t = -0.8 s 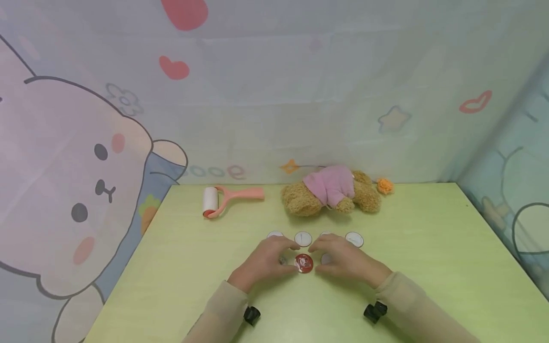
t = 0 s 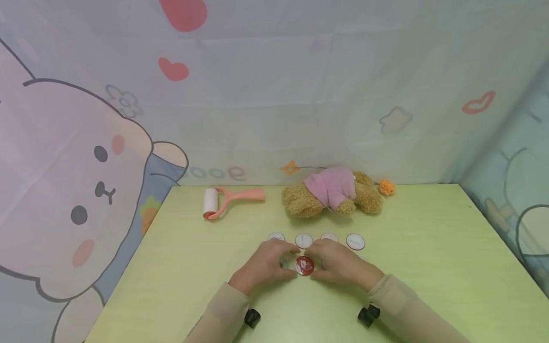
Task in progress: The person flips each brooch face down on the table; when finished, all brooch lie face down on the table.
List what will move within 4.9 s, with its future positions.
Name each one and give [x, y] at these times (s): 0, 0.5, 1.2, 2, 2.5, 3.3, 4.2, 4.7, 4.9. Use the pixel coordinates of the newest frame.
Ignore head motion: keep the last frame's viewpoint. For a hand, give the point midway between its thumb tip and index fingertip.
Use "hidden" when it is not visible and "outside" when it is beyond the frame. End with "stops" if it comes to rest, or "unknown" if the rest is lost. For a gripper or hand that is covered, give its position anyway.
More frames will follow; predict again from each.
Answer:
round brooch with red front and white back: [305, 266] [304, 265] [304, 266] [304, 264] [305, 262] [304, 257] [305, 254] stops
left hand: [295, 257] [296, 258] [299, 258] [299, 257] [298, 256] [297, 254] [298, 251] [297, 246] [297, 245]
right hand: [304, 261] [303, 261] [302, 261] [301, 259] [301, 257] [302, 254] [302, 252] [303, 247] [303, 245]

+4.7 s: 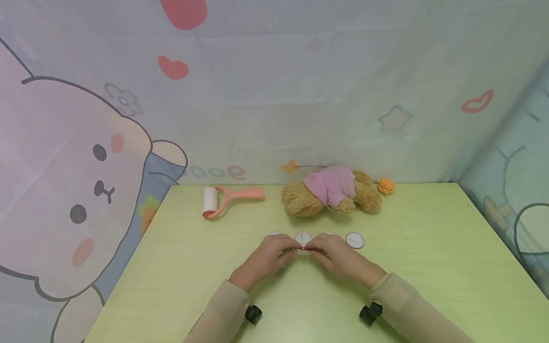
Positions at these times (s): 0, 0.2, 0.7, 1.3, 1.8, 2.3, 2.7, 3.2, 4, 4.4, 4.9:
round brooch with red front and white back: [304, 250] [304, 250] [304, 249] [304, 247] [304, 250] [304, 253] [304, 257] [303, 260] stops

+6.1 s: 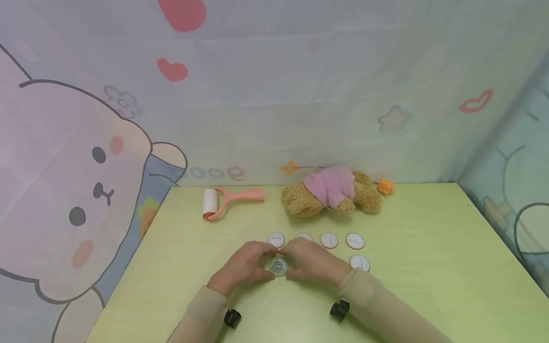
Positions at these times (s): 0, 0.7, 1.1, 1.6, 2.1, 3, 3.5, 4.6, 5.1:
round brooch with green front and white back: [278, 267] [279, 267] [278, 267] [276, 266] [275, 265] [274, 263] [274, 262] [273, 256] [273, 256]
left hand: [275, 259] [275, 259] [275, 259] [274, 259] [273, 260] [270, 260] [271, 259] [268, 250] [268, 247]
right hand: [282, 258] [280, 259] [280, 260] [278, 260] [277, 259] [277, 259] [276, 258] [274, 250] [274, 247]

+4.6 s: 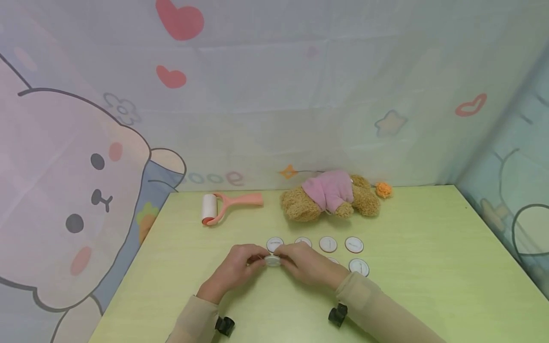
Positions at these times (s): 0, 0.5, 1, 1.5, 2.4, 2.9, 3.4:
left hand: [267, 254] [267, 251] [267, 251] [267, 257] [269, 263] stops

